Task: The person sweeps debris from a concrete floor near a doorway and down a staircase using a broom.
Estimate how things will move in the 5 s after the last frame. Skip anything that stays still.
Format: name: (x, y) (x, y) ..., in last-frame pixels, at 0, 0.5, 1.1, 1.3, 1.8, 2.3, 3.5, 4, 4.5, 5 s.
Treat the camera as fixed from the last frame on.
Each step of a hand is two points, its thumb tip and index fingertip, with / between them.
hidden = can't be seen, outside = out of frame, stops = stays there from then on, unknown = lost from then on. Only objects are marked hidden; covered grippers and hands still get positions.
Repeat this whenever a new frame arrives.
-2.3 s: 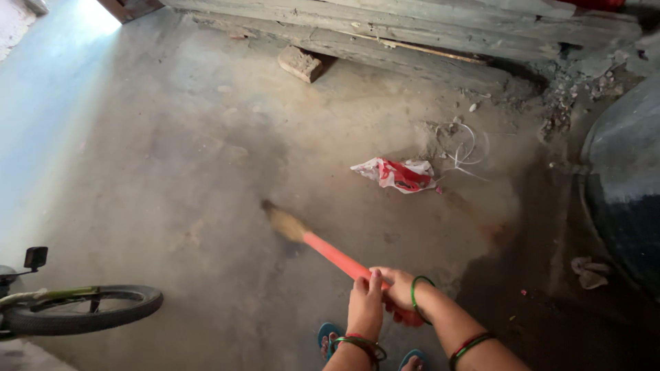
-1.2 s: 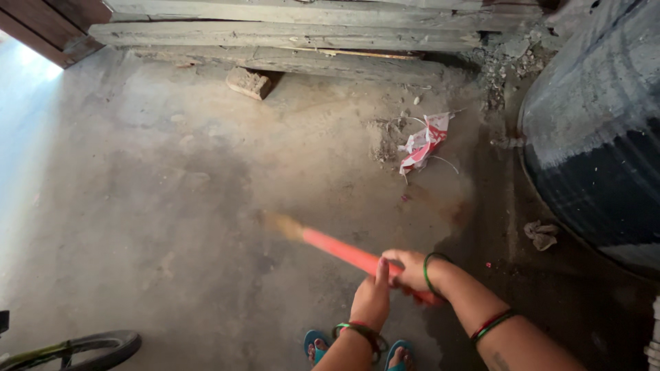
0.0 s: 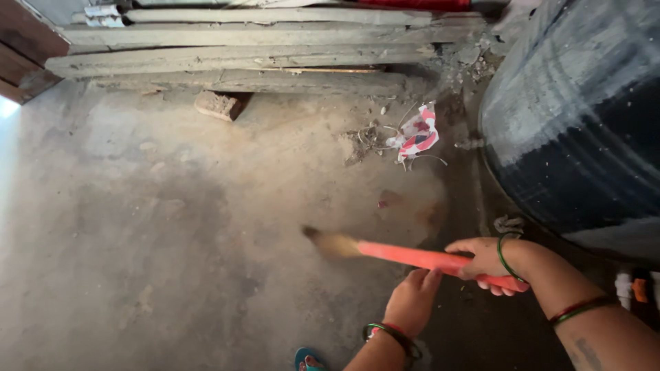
grass broom with orange handle: (402, 255) (438, 229) (470, 222) (445, 211) (361, 182) (305, 147) (341, 121) (378, 151) (430, 119) (363, 133)
crumpled red and white plastic wrapper: (418, 135) (418, 135) (424, 127) (424, 128) (408, 129) (408, 129) (408, 129) (408, 129) (416, 120) (421, 93)
left hand: (436, 269)/(430, 273) (473, 283)/(469, 290) (488, 289)/(482, 291) (504, 259)/(495, 247) (403, 191)/(399, 191) (337, 145)/(344, 160) (354, 143)/(352, 150) (370, 166)/(367, 175) (387, 152)/(383, 160) (391, 158)/(377, 161)
right hand: (464, 276)/(449, 252) (481, 278)/(475, 260) (499, 281)/(499, 269) (486, 251)/(482, 256) (411, 233)/(400, 222) (343, 177)/(346, 192) (355, 160)/(355, 161) (391, 191)/(397, 193) (431, 153)/(434, 156) (388, 163)/(385, 162)

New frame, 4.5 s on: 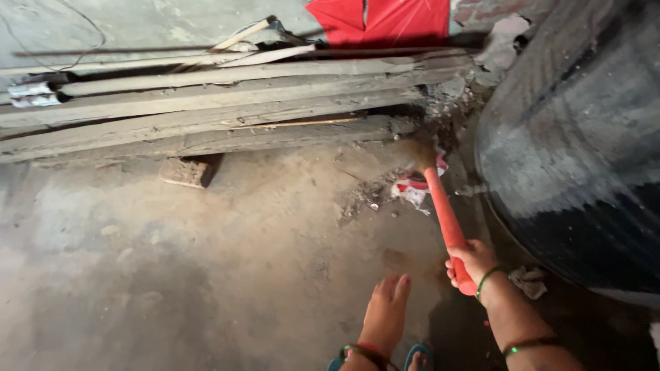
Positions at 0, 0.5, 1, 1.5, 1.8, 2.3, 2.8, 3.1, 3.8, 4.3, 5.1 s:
grass broom with orange handle: (441, 204) (368, 243) (419, 253) (489, 177) (518, 171) (340, 268) (387, 244) (437, 218) (438, 208) (468, 254) (530, 198)
crumpled red and white plastic wrapper: (417, 183) (427, 175) (427, 175) (473, 118) (467, 129) (463, 132) (463, 132) (463, 132) (463, 132) (463, 132) (476, 124)
left hand: (406, 280)/(398, 276) (409, 281)/(389, 273) (457, 309)/(446, 301) (456, 279)/(441, 271) (467, 278)/(453, 273) (394, 287)/(373, 274) (391, 298)/(379, 288) (403, 284)/(389, 275) (417, 281)/(401, 273) (514, 280)/(483, 257) (500, 278)/(469, 256)
right hand: (450, 249)/(453, 248) (407, 289)/(400, 278) (458, 314)/(457, 302) (518, 228)/(515, 218) (552, 224)/(547, 207) (391, 316)/(381, 295) (423, 293)/(419, 276) (451, 269)/(454, 261) (452, 248)/(455, 243) (542, 314)/(520, 289) (569, 261)/(570, 234)

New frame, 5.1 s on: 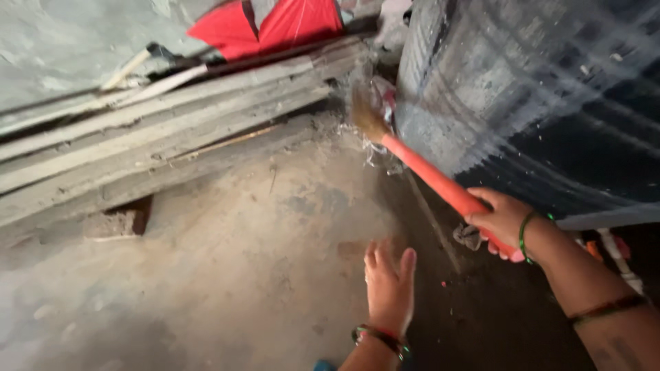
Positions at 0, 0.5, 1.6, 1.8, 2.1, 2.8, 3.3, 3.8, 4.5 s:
grass broom with orange handle: (425, 170) (350, 243) (328, 213) (291, 238) (335, 199) (155, 274) outside outside outside
left hand: (410, 253)/(385, 238) (371, 267)/(348, 254) (330, 276)/(312, 268) (325, 274)/(309, 262) (313, 258)/(300, 252) (120, 320)/(129, 300) outside outside unknown
right hand: (465, 219)/(465, 193) (407, 278)/(399, 259) (337, 268)/(344, 259) (327, 266)/(330, 271) (336, 251)/(341, 238) (223, 262)/(226, 272) outside outside outside

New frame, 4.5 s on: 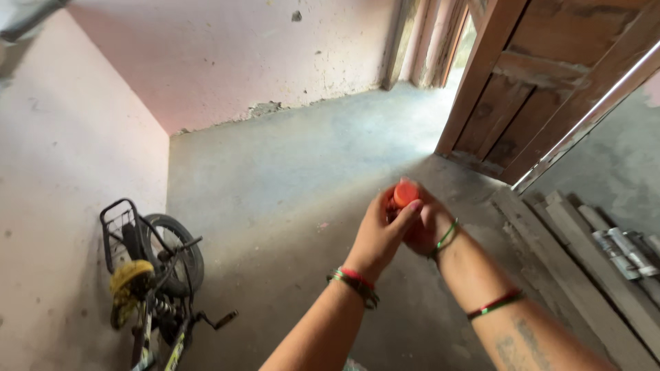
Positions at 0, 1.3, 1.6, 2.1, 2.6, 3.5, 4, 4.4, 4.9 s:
grass broom with orange handle: (404, 201) outside outside outside outside (443, 56) (492, 105) (488, 97) (478, 100)
brown wooden door leaf with curved handle: (541, 82) (541, 82) (541, 82) (591, 22) (565, 40) (529, 66) stops
left hand: (416, 205)/(406, 186) outside outside outside outside (446, 31)/(450, 34) (460, 50)/(462, 54) (467, 55)/(469, 58) (462, 56)/(463, 60)
right hand: (408, 187)/(394, 201) outside outside/(445, 8) (494, 38)/(512, 33) (482, 37)/(501, 41) (441, 78)/(444, 84) (492, 115)/(496, 121) (487, 112)/(494, 115) (467, 96)/(463, 100)

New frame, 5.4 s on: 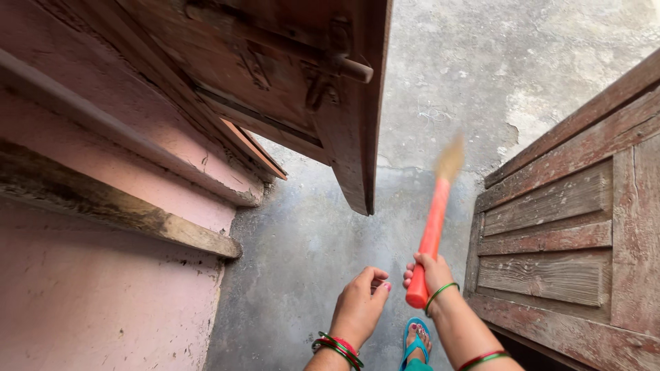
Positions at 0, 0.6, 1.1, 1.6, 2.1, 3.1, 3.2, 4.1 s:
grass broom with orange handle: (436, 218) (449, 232) (459, 232) (456, 224) (428, 254) (300, 267) (318, 249) (318, 299)
left hand: (387, 285)/(384, 277) (377, 306)/(374, 298) (386, 298)/(383, 291) (390, 294)/(387, 289) (361, 316)/(358, 311) (314, 355)/(315, 354) (312, 356)/(313, 356) (342, 361)/(338, 360)
right hand: (417, 255)/(419, 256) (431, 257)/(434, 259) (440, 259)/(444, 260) (430, 271)/(441, 266) (403, 296)/(405, 295) (329, 312)/(331, 292) (335, 293)/(339, 273) (367, 358)/(364, 324)

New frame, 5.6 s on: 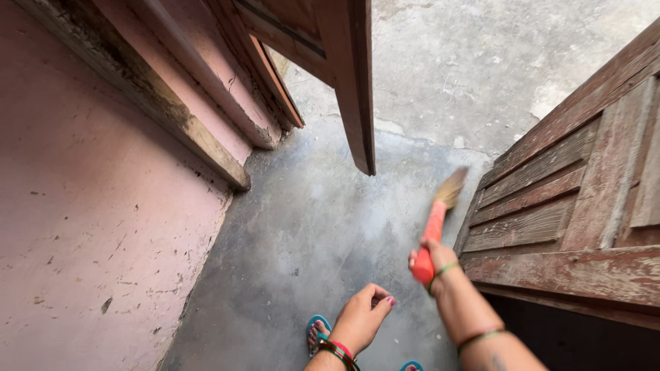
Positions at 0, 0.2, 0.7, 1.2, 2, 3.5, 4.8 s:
grass broom with orange handle: (435, 222) (420, 196) (444, 243) (539, 233) hidden outside outside
brown wooden door leaf with curved handle: (577, 191) (577, 191) (577, 191) (577, 191) hidden outside hidden
left hand: (391, 301)/(387, 300) (383, 303)/(378, 303) (434, 281)/(453, 227) (545, 279)/(533, 228) outside outside outside
right hand: (421, 240)/(422, 244) (429, 228)/(428, 227) (460, 246)/(442, 250) (554, 239)/(524, 229) unknown

